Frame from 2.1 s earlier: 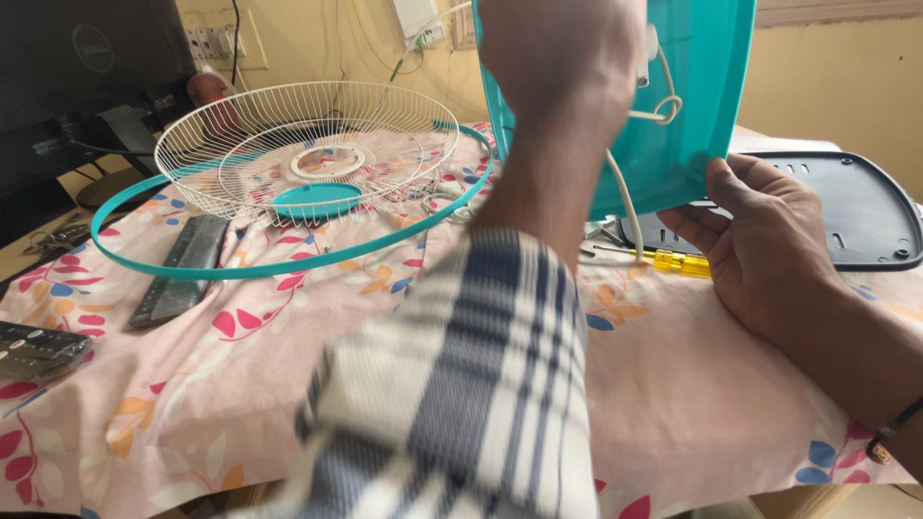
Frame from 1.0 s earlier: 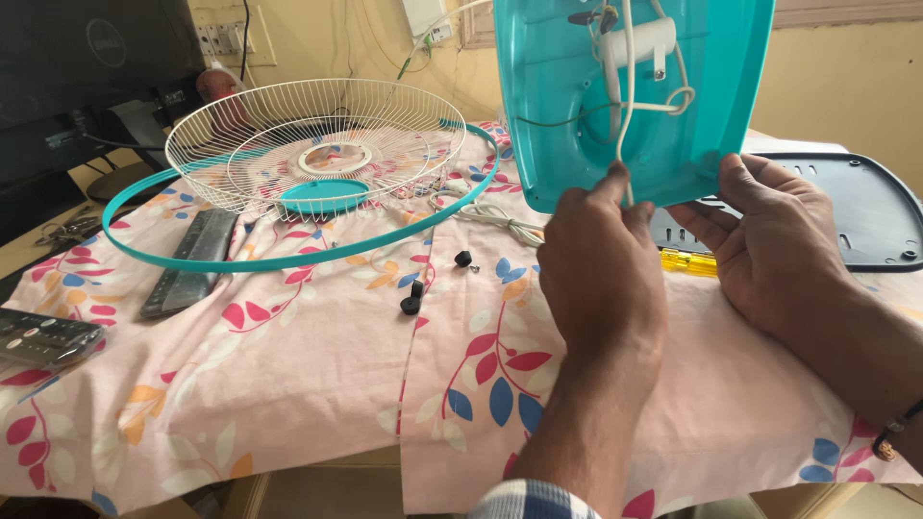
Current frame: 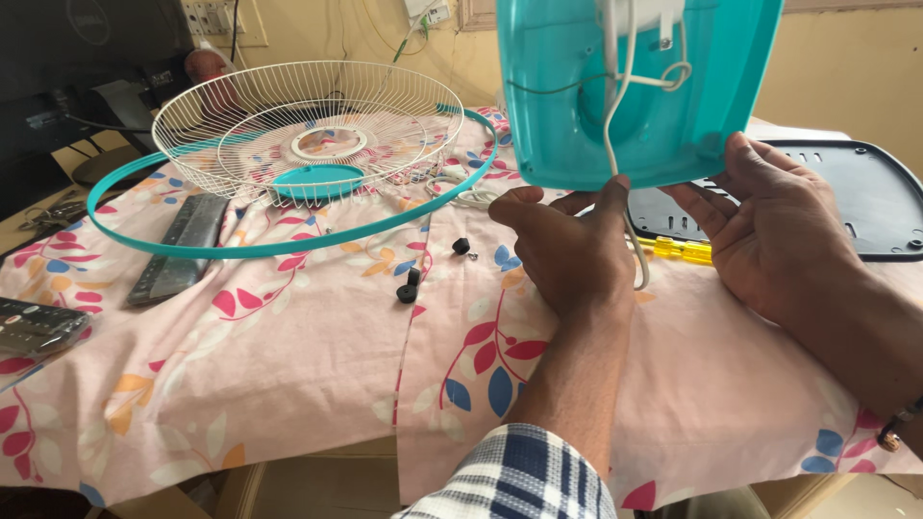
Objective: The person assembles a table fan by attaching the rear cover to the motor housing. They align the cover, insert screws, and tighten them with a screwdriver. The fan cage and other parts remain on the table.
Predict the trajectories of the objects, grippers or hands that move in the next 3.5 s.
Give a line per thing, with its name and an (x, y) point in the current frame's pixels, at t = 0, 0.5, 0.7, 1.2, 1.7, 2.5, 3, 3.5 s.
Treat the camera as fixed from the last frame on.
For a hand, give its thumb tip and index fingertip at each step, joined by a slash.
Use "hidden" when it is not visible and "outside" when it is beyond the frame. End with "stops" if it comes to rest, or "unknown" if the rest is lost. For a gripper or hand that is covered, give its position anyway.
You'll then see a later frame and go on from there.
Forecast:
teal table fan body: (632, 69) (641, 66) (644, 70) (627, 72) (619, 63) (612, 35) (611, 47) (613, 50)
black vented cover plate: (848, 199) (848, 199) (848, 199) (848, 199) (848, 199) (766, 199) (863, 189) (870, 125)
left hand: (623, 180)/(548, 190) (635, 201)/(573, 172) (635, 199)/(564, 167) (620, 194)/(545, 151) (612, 190)/(544, 155) (602, 201)/(542, 153) (601, 199)/(538, 154) (604, 198)/(543, 160)
right hand: (744, 136)/(707, 140) (752, 134)/(714, 141) (750, 136)/(715, 140) (710, 152)/(679, 143) (857, 201)/(880, 172) (912, 214)/(913, 203) outside outside

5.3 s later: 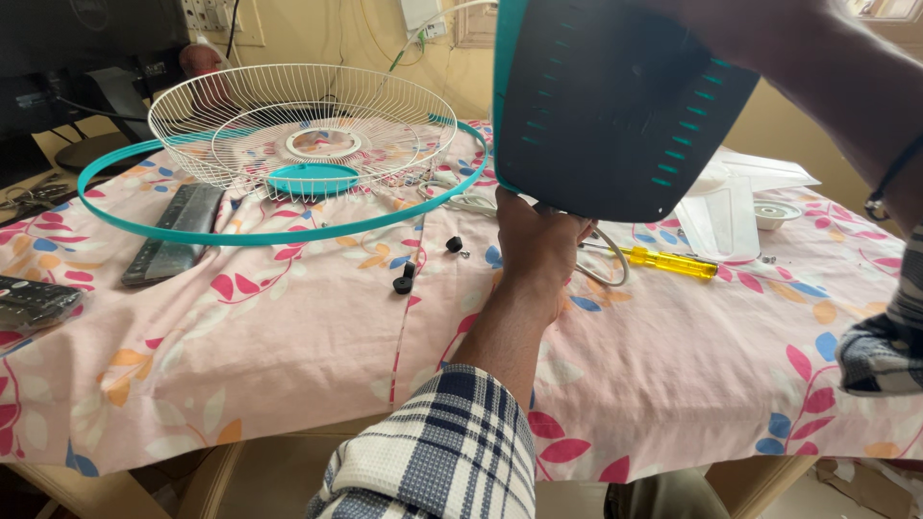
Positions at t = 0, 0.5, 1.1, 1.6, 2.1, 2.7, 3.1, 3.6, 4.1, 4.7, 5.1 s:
teal table fan body: (505, 65) (510, 70) (500, 83) (511, 94) (507, 103) (514, 103) (520, 104) (518, 105) (516, 116) hidden hidden
black vented cover plate: hidden (629, 92) (622, 91) (628, 81) (625, 83) (637, 83) (641, 87) (638, 91) (632, 116) (618, 125) (614, 127)
left hand: (595, 206)/(541, 173) (594, 208)/(542, 170) (599, 199)/(505, 153) (604, 201)/(496, 145) (605, 204)/(500, 142) (605, 203)/(487, 141) (599, 180)/(512, 130) (562, 170)/(513, 135) (559, 216)/(523, 200) (564, 19)/(537, 31) (562, 26)/(533, 42)

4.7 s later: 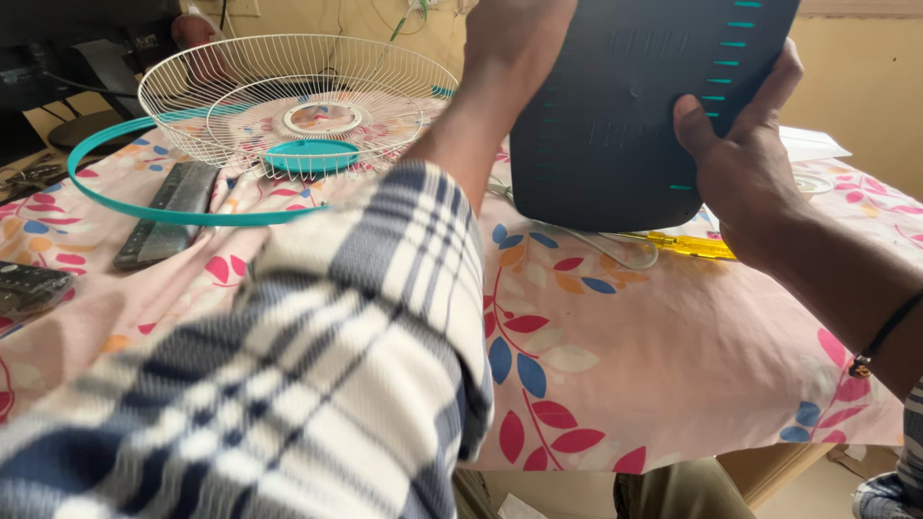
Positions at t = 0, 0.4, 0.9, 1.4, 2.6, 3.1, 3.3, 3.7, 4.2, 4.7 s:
yellow screwdriver: (678, 244) (678, 244) (678, 244) (678, 244) (681, 188) (658, 234) stops
left hand: outside outside/(543, 2) outside/(551, 19) (595, 148)/(576, 121) (604, 147)/(574, 127) (602, 146)/(577, 121) (601, 146)/(575, 122) (600, 146)/(580, 119) (589, 155)/(535, 125) (585, 154)/(501, 119)
right hand: (681, 106)/(772, 37) (678, 111)/(770, 35) (688, 110)/(712, 81) (686, 108)/(715, 80) (720, 199)/(719, 177) (690, 188)/(685, 178) (650, 158)/(666, 114) (634, 189)/(600, 115) (641, 173)/(652, 108) (670, 129)/(707, 114)

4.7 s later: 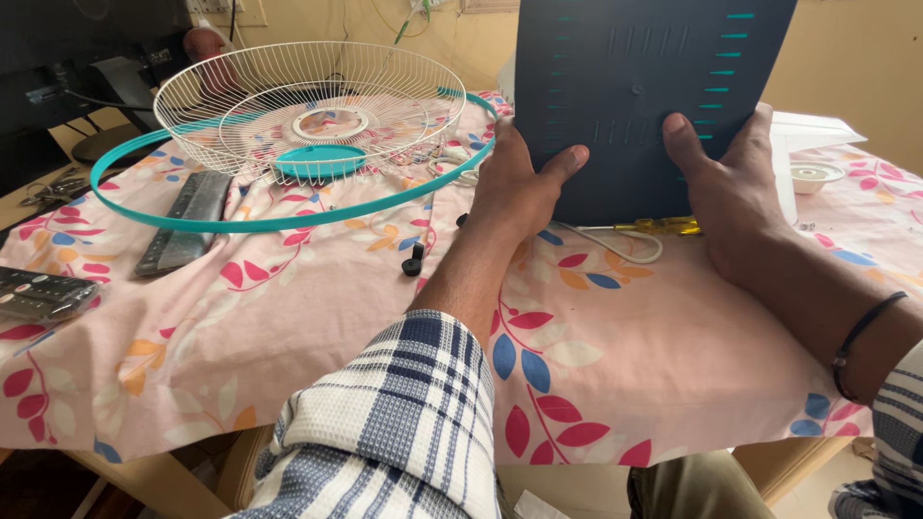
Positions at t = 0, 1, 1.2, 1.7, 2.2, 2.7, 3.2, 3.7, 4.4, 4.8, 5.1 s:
small metal screw: hidden (477, 229) (477, 229) (477, 229) (538, 168) (617, 89) (625, 78) (621, 89) (619, 99) (641, 94) (632, 97)
black rubber foot: (411, 267) (430, 239) (434, 234) (459, 226) hidden hidden hidden hidden hidden (620, 110) (623, 113)
left hand: (586, 150)/(502, 118) (433, 238)/(423, 216) (432, 237)/(427, 207) (460, 226)/(466, 198) (467, 231)/(470, 225) (605, 84)/(610, 78) (615, 80)/(621, 69) (614, 89)/(622, 78) (613, 101)/(621, 87) (610, 114)/(616, 86) (614, 119)/(602, 68)
right hand: (670, 121)/(708, 105) (657, 125)/(705, 109) (657, 123)/(704, 108) (658, 125)/(703, 110) (658, 128)/(703, 110) (654, 128)/(700, 110) (661, 129)/(727, 93) (649, 88)/(646, 80) (626, 110)/(626, 105) (655, 104)/(654, 99) (649, 104)/(651, 101)

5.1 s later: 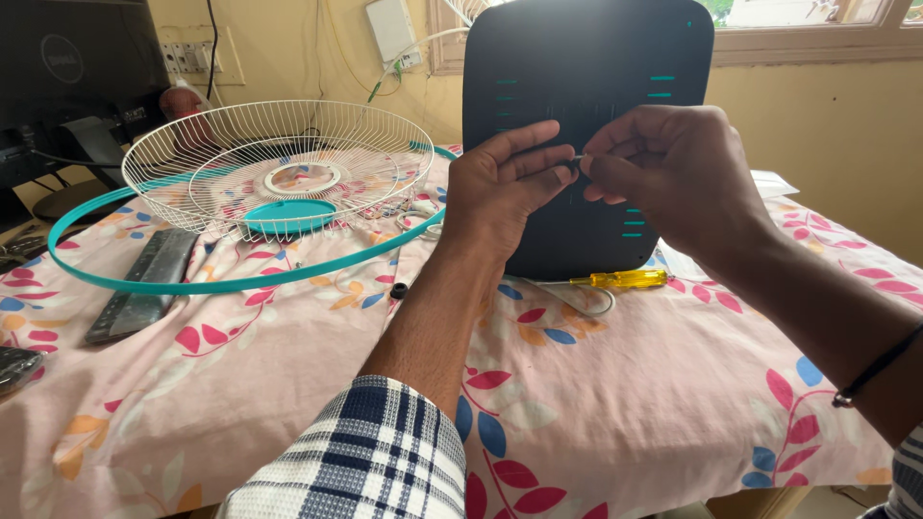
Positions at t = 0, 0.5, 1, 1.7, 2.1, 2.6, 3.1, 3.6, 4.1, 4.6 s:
black rubber foot: (571, 172) (570, 160) (572, 153) (579, 164) (622, 97) (610, 101) (612, 104) (600, 82) hidden hidden
left hand: (565, 175)/(553, 129) (573, 171)/(558, 138) (573, 170)/(573, 130) (565, 171)/(552, 121) (570, 160)/(550, 127) (550, 139)/(508, 121) (548, 62)/(443, 15) (562, 65)/(503, 37) (567, 66)/(520, 49) (565, 63)/(521, 46)
right hand: (593, 164)/(596, 160) (581, 171)/(588, 161) (572, 170)/(586, 159) (590, 153)/(583, 165) (623, 111)/(617, 111) (614, 107)/(618, 102) (618, 112)/(620, 107) (602, 90)/(605, 86) (553, 43)/(556, 41) (541, 33)/(551, 28)

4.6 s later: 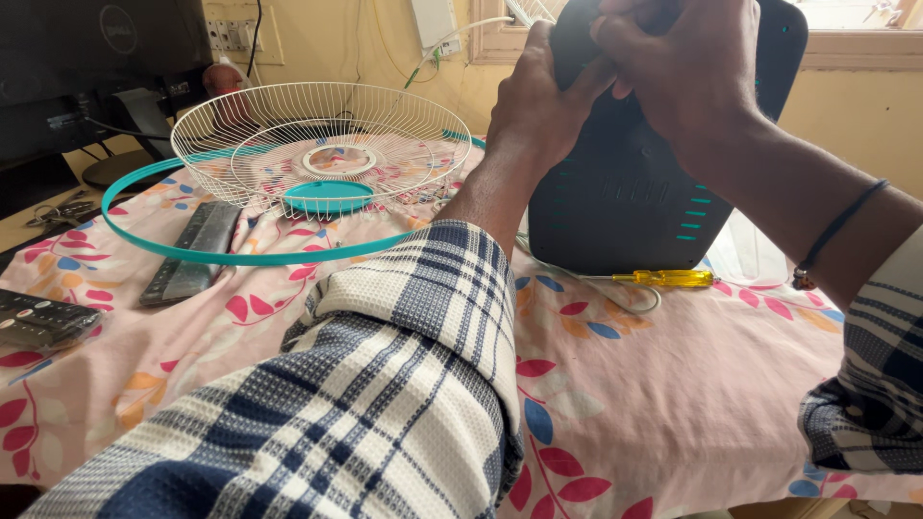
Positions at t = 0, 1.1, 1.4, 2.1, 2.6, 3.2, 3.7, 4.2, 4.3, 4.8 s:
yellow screwdriver: (658, 278) (658, 278) (658, 278) (658, 278) (658, 278) (658, 278) (655, 276) (686, 140) (672, 112) (670, 60)
left hand: (621, 55)/(572, 36) (598, 52)/(566, 27) (585, 75)/(555, 35) (595, 92)/outside (603, 90)/(568, 6) (588, 86)/(547, 16) (587, 87)/(544, 19) (584, 87)/(539, 13) stops
right hand: (606, 22)/(616, 18) (590, 22)/(610, 45) (591, 21)/(615, 53) (592, 13)/(610, 63) (593, 17)/(609, 67) (690, 245)/(692, 248) (691, 288)/(687, 267) (712, 170)/(706, 150) (712, 127)/(697, 113) (703, 68)/(693, 53)

